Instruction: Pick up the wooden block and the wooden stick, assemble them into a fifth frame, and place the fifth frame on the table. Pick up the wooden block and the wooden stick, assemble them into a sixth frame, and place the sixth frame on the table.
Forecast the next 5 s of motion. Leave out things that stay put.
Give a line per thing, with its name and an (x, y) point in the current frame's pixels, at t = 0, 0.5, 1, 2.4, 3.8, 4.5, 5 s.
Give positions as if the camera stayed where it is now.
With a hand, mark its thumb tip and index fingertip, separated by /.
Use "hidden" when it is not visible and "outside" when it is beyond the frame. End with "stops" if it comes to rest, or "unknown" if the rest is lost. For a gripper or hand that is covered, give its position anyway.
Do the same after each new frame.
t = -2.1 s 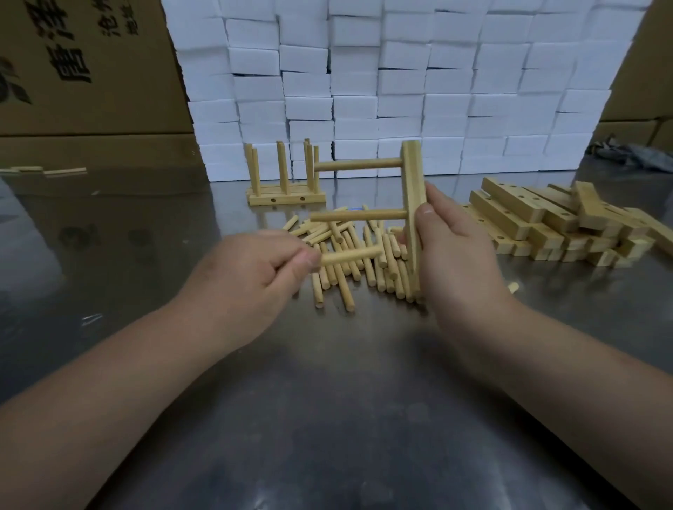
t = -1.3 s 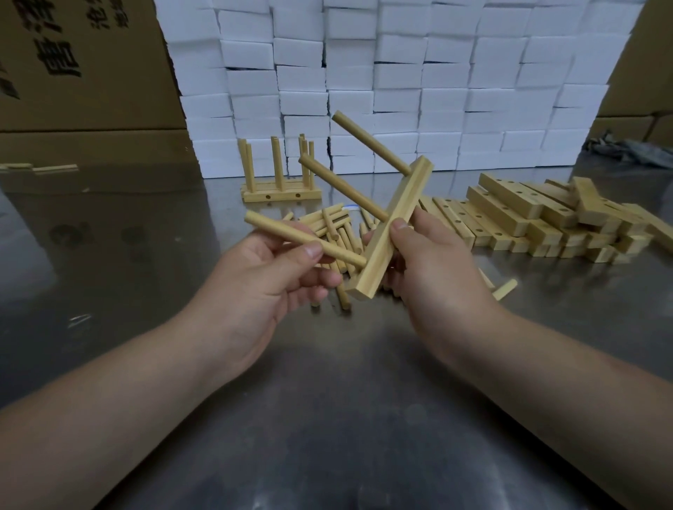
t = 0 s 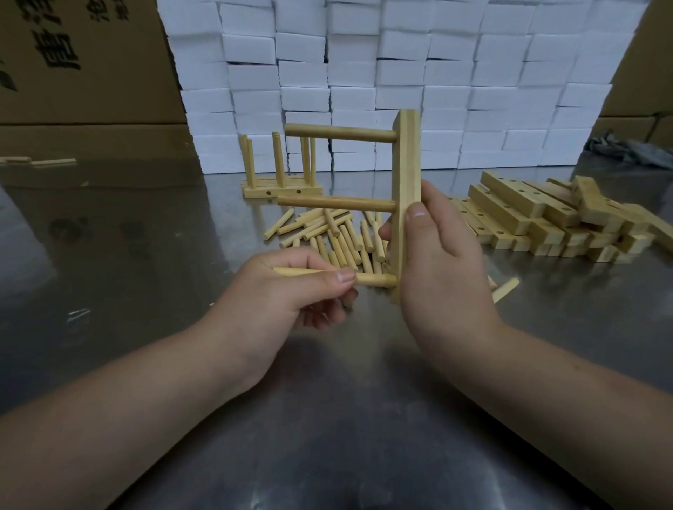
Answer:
wooden block with pegs: (406, 202) (408, 207) (385, 214) (289, 194) (274, 192) stops
wooden stick: (334, 277) (326, 248) (289, 201) (252, 166) (241, 163) stops
wooden block with holes: hidden hidden hidden hidden hidden (513, 187) (387, 232)
wooden stick: (278, 223) (278, 223) (278, 223) (278, 223) (266, 216) (290, 208) (276, 179)
left hand: (353, 280)/(357, 292) (367, 248)/(365, 283) (335, 252)/(345, 253) (260, 195)/(252, 201) (266, 232)/(279, 241) (280, 224)/(288, 237) (268, 200)/(288, 220)
right hand: (411, 198)/(390, 179) (412, 199)/(394, 180) (364, 222)/(360, 210) (324, 280)/(312, 289) (410, 178)/(395, 171) (527, 200)/(539, 194) (452, 178)/(446, 207)

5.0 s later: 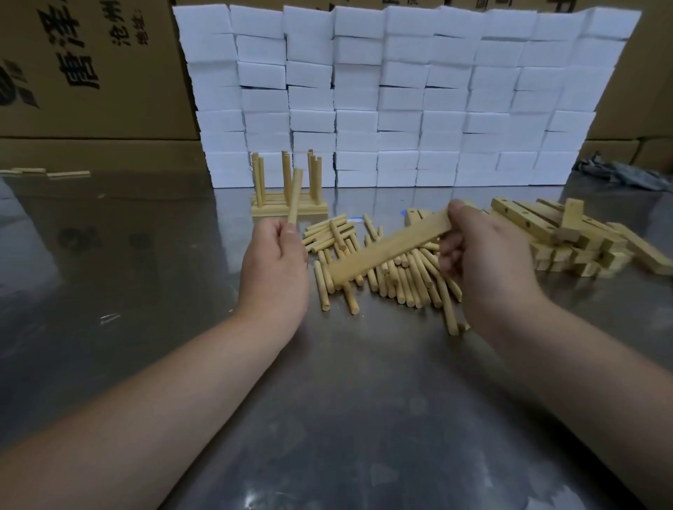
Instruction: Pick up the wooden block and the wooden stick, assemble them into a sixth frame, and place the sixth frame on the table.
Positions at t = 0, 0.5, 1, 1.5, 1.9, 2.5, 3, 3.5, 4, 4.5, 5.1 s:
wooden block with holes: (391, 247) (398, 241) (415, 234) (430, 253) (424, 265) (416, 277) (416, 282) (418, 285) (421, 289) (416, 295) (415, 287)
wooden stick: (294, 200) (336, 216) (373, 237) (365, 245) (351, 240) (337, 229) (336, 228) (341, 232) (341, 236) (337, 241) (343, 234)
left hand: (286, 217)/(303, 235) (324, 230)/(331, 249) (369, 255)/(356, 264) (358, 248)/(362, 261) (349, 238)/(355, 245) (336, 227)/(346, 221) (333, 226)/(341, 214) (335, 233)/(345, 213) (338, 235)/(353, 228) (330, 225)/(340, 247) (306, 205)/(312, 210)
right hand: (449, 201)/(444, 226) (452, 207)/(435, 219) (389, 244)/(380, 239) (427, 240)/(395, 243) (416, 232)/(390, 250) (399, 238)/(383, 234) (394, 244)/(376, 249) (396, 242)/(379, 239) (395, 247)/(378, 252) (390, 260)/(366, 266) (398, 248)/(375, 250)

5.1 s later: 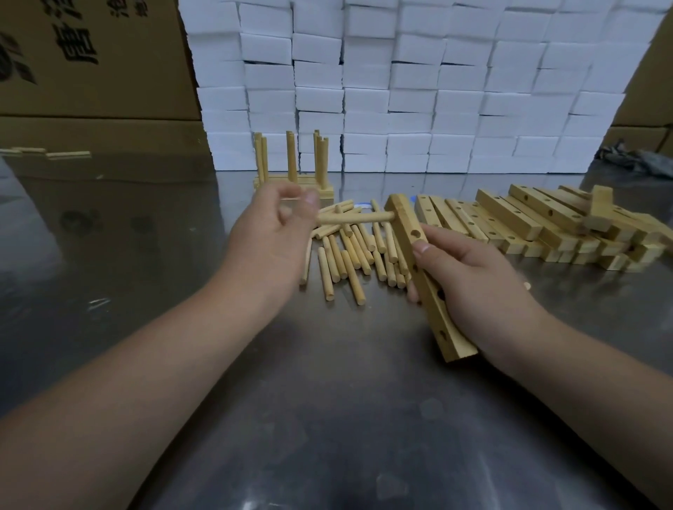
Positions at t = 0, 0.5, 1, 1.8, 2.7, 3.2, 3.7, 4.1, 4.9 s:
wooden block with holes: (429, 278) (449, 249) (454, 244) (443, 242) (441, 242) (438, 248) (430, 248) (473, 228) (477, 222)
wooden stick: (350, 218) (393, 169) (403, 163) (375, 168) (371, 172) (360, 182) (354, 186) (444, 147) (432, 145)
wooden stick: (306, 263) (309, 251) (334, 248) (388, 240) (386, 248) (383, 249) (384, 251) (425, 199) (424, 201)
wooden stick: (325, 273) (325, 273) (325, 273) hidden hidden hidden hidden (327, 274) (415, 262)
left hand: (310, 184)/(316, 190) (323, 241)/(329, 230) (267, 239)/(276, 229) (369, 238)/(385, 230) (384, 254)/(395, 244) (376, 249)/(390, 249) (381, 233)/(386, 258) (344, 264)/(349, 260) (383, 262)/(406, 246)
right hand: (411, 234)/(385, 235) (450, 210)/(439, 199) (462, 207)/(442, 203) (447, 214)/(427, 184) (442, 216)/(419, 182) (433, 218)/(408, 185) (424, 220)/(404, 191) (485, 202)/(461, 196) (493, 197)/(467, 190)

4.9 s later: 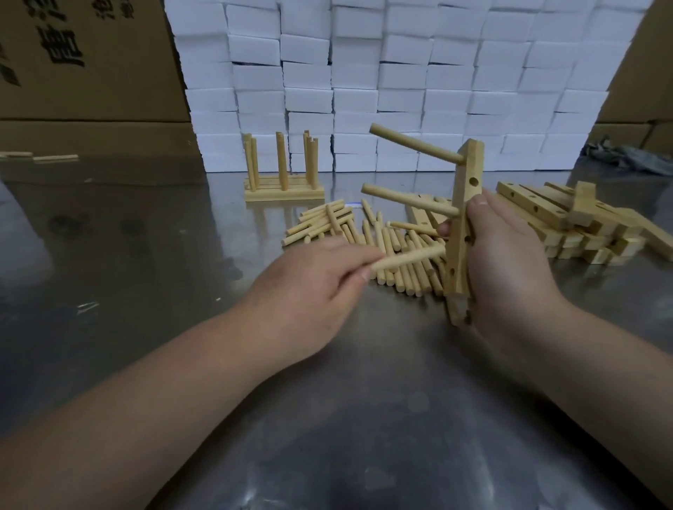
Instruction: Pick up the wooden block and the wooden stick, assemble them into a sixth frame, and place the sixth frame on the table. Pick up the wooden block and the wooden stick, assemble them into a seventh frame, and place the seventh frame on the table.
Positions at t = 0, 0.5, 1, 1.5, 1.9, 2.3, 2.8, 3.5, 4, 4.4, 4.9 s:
wooden block with holes: (463, 219) (452, 220) (450, 219) (457, 215) (459, 214) (454, 218) (436, 215) (396, 216) (263, 183) (287, 199) (293, 197)
wooden stick: (417, 144) (395, 152) (389, 152) (398, 139) (393, 136) (389, 139) (422, 119) (455, 128) (291, 136) (315, 164) (319, 166)
wooden stick: (410, 200) (395, 212) (390, 213) (397, 207) (393, 210) (389, 213) (383, 176) (378, 156) (248, 145) (281, 169) (284, 168)
wooden stick: (400, 260) (399, 281) (399, 277) (400, 280) (404, 287) (400, 289) (341, 230) (311, 179) (202, 153) (246, 171) (251, 168)
left hand: (370, 261)/(393, 244) (388, 273)/(408, 264) (389, 269)/(405, 264) (394, 279)/(413, 275) (405, 281)/(416, 290) (407, 284)/(413, 305) (337, 203)/(327, 190) (342, 233)/(345, 230) (228, 184)/(218, 183) (259, 199)/(252, 203) (264, 198)/(247, 210)
right hand: (477, 194)/(453, 188) (463, 197)/(436, 181) (455, 196)/(437, 172) (463, 193)/(444, 166) (467, 191)/(454, 155) (460, 198)/(426, 195) (430, 198)/(412, 224) (370, 258)/(362, 249) (352, 297)/(338, 292) (350, 302)/(334, 297) (349, 304)/(333, 298)

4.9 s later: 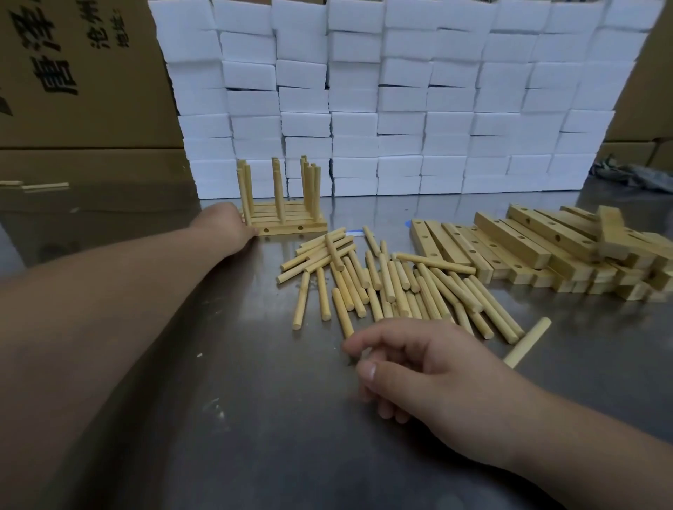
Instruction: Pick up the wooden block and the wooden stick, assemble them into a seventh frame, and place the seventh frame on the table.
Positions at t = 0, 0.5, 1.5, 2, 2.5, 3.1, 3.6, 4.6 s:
wooden block with holes: (613, 231) (613, 231) (613, 231) (613, 231) (601, 236) (470, 220) (438, 313) (448, 324)
wooden stick: hidden hidden hidden (272, 242) (294, 247) (312, 241) (336, 262) (341, 265)
left hand: (258, 227)/(240, 240) (289, 238)/(283, 256) unknown
right hand: (354, 372)/(334, 361) (344, 359)/(335, 357) (345, 353)/(337, 356) (398, 282)/(386, 280) (574, 231)/(615, 228) (481, 222)/(459, 225) (413, 275)/(394, 281) (410, 278)/(389, 236)

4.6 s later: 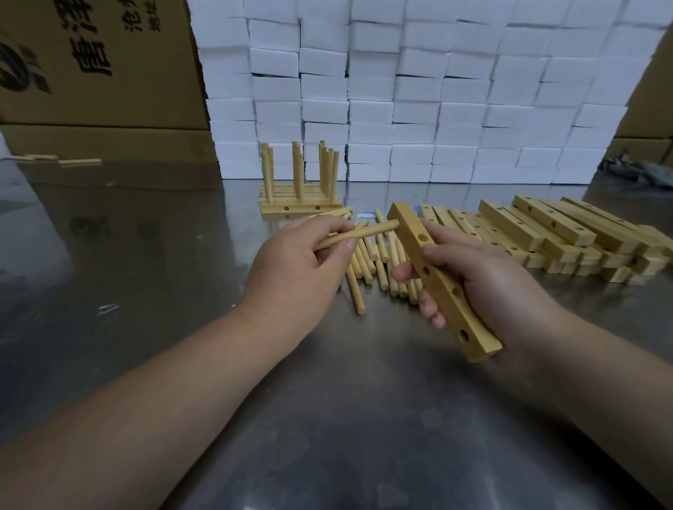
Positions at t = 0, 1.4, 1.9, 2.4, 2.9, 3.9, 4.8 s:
wooden block with holes: (443, 282) (437, 292) (468, 262) (474, 245) (451, 244) (439, 244) (438, 244)
wooden stick: (356, 233) (353, 241) (415, 190) (418, 179) (383, 178) (364, 187) (363, 186)
wooden stick: hidden hidden (316, 260) (373, 230) (396, 241) (386, 242) (386, 240)
left hand: (353, 234)/(364, 224) (349, 227)/(357, 239) (307, 267)/(302, 273) (347, 235)/(352, 245) (362, 240)/(383, 222) (367, 235)/(376, 225) (365, 235)/(376, 226)
right hand: (414, 247)/(398, 212) (406, 249)/(400, 209) (459, 226)/(440, 223) (463, 222)/(441, 223) (444, 223)/(426, 199) (433, 228)/(423, 191) (433, 228)/(427, 187)

